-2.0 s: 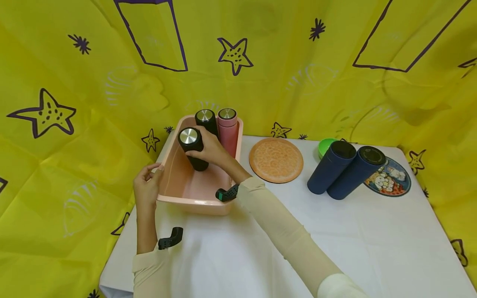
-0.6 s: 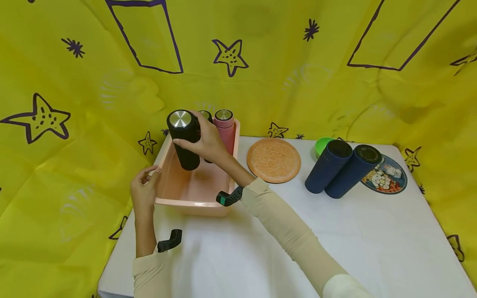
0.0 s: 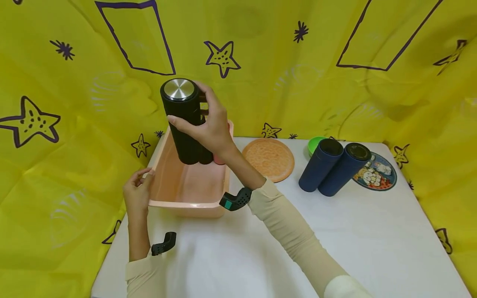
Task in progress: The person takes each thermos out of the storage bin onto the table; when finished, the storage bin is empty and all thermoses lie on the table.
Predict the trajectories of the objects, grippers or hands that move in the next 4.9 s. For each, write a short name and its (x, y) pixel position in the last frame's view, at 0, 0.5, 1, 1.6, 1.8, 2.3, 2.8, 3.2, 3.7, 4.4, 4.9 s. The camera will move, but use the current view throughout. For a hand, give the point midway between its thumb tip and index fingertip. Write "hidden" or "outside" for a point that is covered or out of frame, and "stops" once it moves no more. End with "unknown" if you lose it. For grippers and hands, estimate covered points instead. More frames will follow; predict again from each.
black thermos with silver lid: (185, 122) (220, 123) (261, 138) (300, 171) (310, 179) (344, 190) (351, 190) stops
right hand: (185, 102) (223, 102) (267, 121) (311, 158) (322, 168) (357, 178) (366, 178) (365, 177) (365, 176) (369, 175) (381, 173)

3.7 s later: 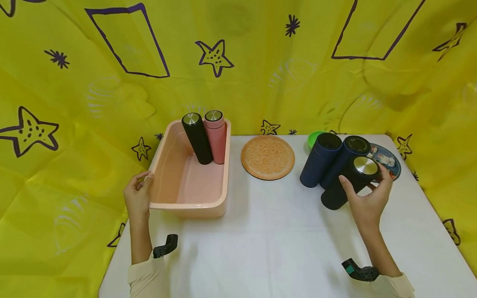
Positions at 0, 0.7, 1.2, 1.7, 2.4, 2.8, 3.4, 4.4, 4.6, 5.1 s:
right hand: (364, 170) (367, 169) (379, 167) (400, 154) (311, 120) (259, 111) (221, 117) (217, 118) (217, 120) (218, 123)

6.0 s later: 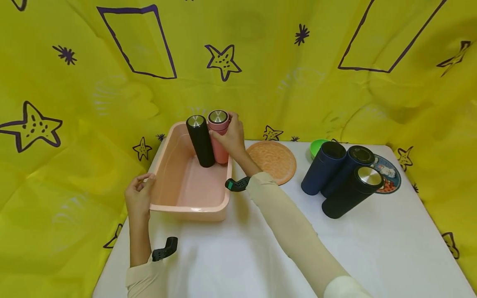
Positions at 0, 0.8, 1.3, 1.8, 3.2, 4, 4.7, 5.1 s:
pink thermos: (220, 137) (222, 107) (238, 106) (264, 129) (309, 180) stops
right hand: (223, 122) (228, 88) (244, 83) (273, 110) (319, 168) stops

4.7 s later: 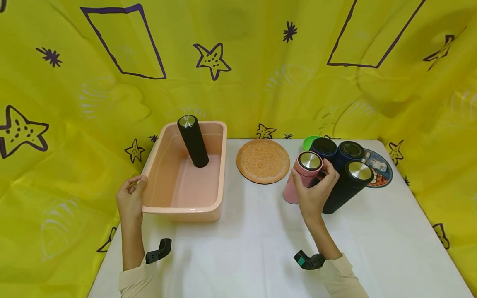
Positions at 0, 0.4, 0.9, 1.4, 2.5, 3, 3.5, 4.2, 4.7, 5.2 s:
right hand: (313, 165) (313, 165) (317, 161) (308, 142) (211, 133) (202, 129) (197, 127) stops

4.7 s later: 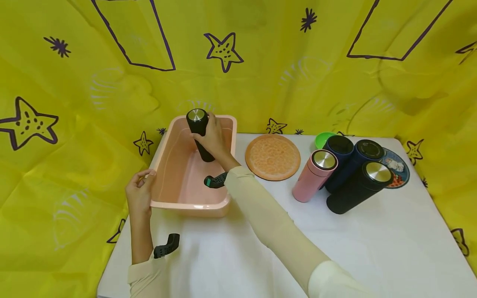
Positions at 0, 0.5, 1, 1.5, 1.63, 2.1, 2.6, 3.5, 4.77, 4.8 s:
black thermos with silver lid: (201, 136) (201, 136) (202, 137) (202, 135) (201, 133) (195, 123) (196, 111) (245, 137) (336, 196) (336, 196)
right hand: (202, 122) (203, 123) (203, 124) (203, 121) (203, 118) (196, 107) (196, 91) (245, 121) (346, 189) (347, 189)

